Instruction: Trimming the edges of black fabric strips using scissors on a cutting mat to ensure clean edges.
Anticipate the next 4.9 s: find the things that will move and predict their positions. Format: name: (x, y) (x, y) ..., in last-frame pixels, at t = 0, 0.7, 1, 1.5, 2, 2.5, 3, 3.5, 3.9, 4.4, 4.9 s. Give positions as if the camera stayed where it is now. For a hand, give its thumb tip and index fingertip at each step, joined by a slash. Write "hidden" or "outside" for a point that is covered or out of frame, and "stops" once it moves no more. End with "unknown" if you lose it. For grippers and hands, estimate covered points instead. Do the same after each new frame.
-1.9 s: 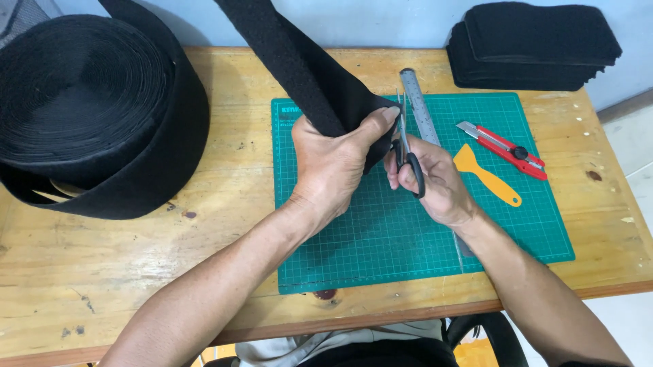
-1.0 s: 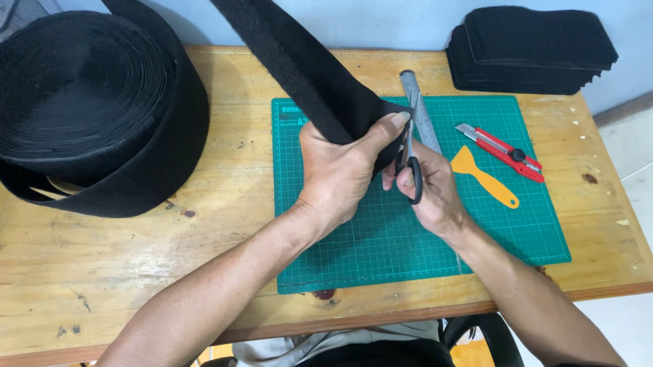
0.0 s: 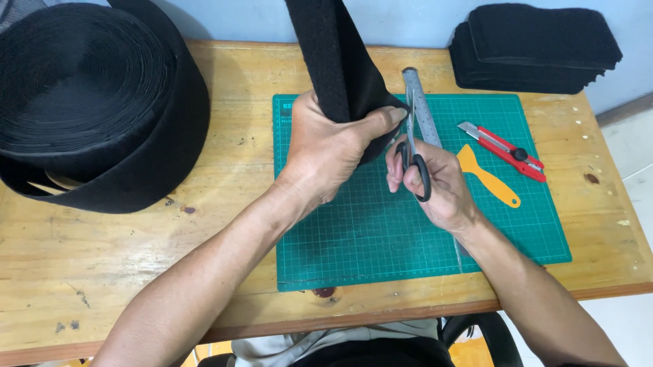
black fabric strip: (342, 59) (342, 56) (347, 57) (346, 58) (336, 57) (347, 56) (339, 57) (340, 56) (336, 55) (311, 65) (297, 63)
black-handled scissors: (411, 149) (406, 151) (403, 153) (400, 154) (395, 155) (408, 148) (396, 157) (395, 156) (406, 143) (402, 147) (401, 145)
left hand: (395, 114)/(384, 115) (395, 114)/(365, 120) (390, 118)/(339, 125) (387, 122)/(333, 119) (375, 119)/(332, 118) (378, 122)/(319, 110) (375, 122)/(322, 114) (375, 122)/(321, 112) (384, 107)/(336, 117) (394, 105)/(378, 119) (390, 101)/(378, 111)
right hand: (406, 168)/(394, 180) (406, 175)/(395, 185) (405, 180)/(393, 188) (402, 183)/(395, 193) (394, 181)/(393, 191) (405, 173)/(404, 180) (391, 181)/(396, 188) (388, 180)/(394, 187) (410, 162)/(392, 181) (397, 169)/(381, 170) (394, 164)/(392, 179)

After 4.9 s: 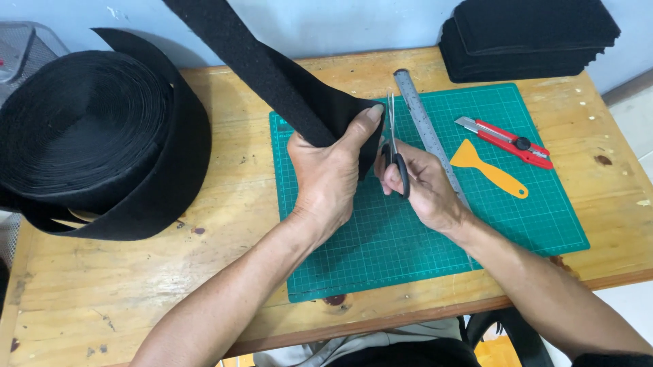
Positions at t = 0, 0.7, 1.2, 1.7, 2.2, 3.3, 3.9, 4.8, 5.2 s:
black fabric strip: (282, 84) (280, 86) (291, 78) (300, 77) (306, 76) (313, 77) (313, 80) (352, 73) (304, 80)
black-handled scissors: (393, 150) (386, 152) (389, 150) (391, 151) (392, 151) (393, 150) (394, 150) (441, 103) (480, 86)
left hand: (376, 109)/(365, 120) (377, 116)/(362, 123) (376, 112)/(362, 115) (378, 111)/(367, 114) (378, 112)/(367, 112) (382, 118)/(371, 117) (380, 118)/(369, 120) (390, 138)/(382, 132) (384, 117)/(365, 112)
right hand: (387, 170)/(389, 184) (367, 169)/(372, 181) (376, 170)/(381, 189) (380, 169)/(386, 188) (383, 168)/(389, 190) (389, 165)/(393, 189) (384, 170)/(388, 185) (413, 139)/(430, 103) (446, 104)/(463, 88)

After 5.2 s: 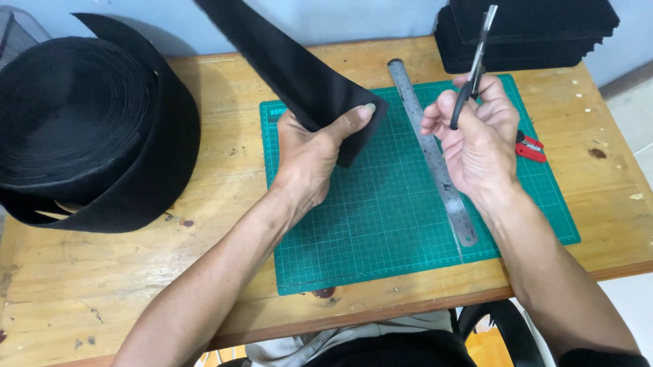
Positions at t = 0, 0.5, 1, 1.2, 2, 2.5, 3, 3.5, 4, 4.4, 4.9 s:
black fabric strip: (293, 69) (353, 131) (382, 210) (379, 207) (377, 106) (375, 106) (373, 109) (378, 108) (372, 113) (365, 139) (350, 131)
black-handled scissors: (473, 77) (454, 84) (428, 100) (405, 108) (488, 55) (488, 56) (497, 53) (499, 52) (490, 61) (475, 68) (472, 75)
left hand: (375, 109)/(355, 103) (368, 134)/(379, 88) (358, 107)/(359, 71) (371, 130)/(366, 128) (295, 112)/(279, 90) (288, 87)/(283, 80) (289, 92)/(280, 91) (291, 96)/(278, 87) (281, 99)/(271, 90) (297, 140)/(297, 119) (284, 101)/(282, 90)
right hand: (438, 96)/(457, 79) (431, 109)/(443, 90) (405, 130)/(429, 96) (388, 144)/(413, 108) (463, 84)/(509, 61) (461, 84)/(499, 57) (461, 83)/(505, 55) (465, 80)/(513, 51) (461, 87)/(495, 57) (451, 103)/(483, 64) (449, 88)/(465, 73)

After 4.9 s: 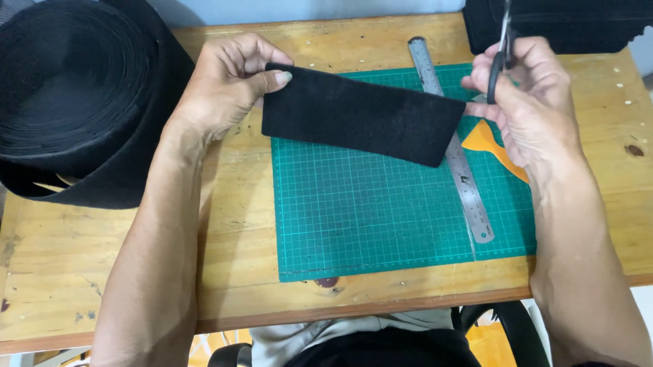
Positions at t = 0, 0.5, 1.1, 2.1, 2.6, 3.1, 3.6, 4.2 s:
black fabric strip: (361, 114) (366, 110) (387, 96) (400, 95) (394, 83) (395, 78) (397, 73) (402, 72)
black-handled scissors: (502, 55) (489, 114) hidden (479, 128) stops
left hand: (290, 77)/(289, 65) (290, 73)/(287, 60) (298, 65)/(295, 41) (314, 120)/(319, 54) (304, 93)/(294, 20) (305, 75)/(282, 12) (307, 71)/(280, 14) (306, 67)/(278, 10)
right hand: (474, 70)/(493, 53) (477, 133)/(498, 127) (452, 110)/(439, 88) (477, 78)/(476, 63) (476, 78)/(490, 64) (478, 76)/(492, 59) (482, 74)/(502, 59) (489, 72)/(515, 56)

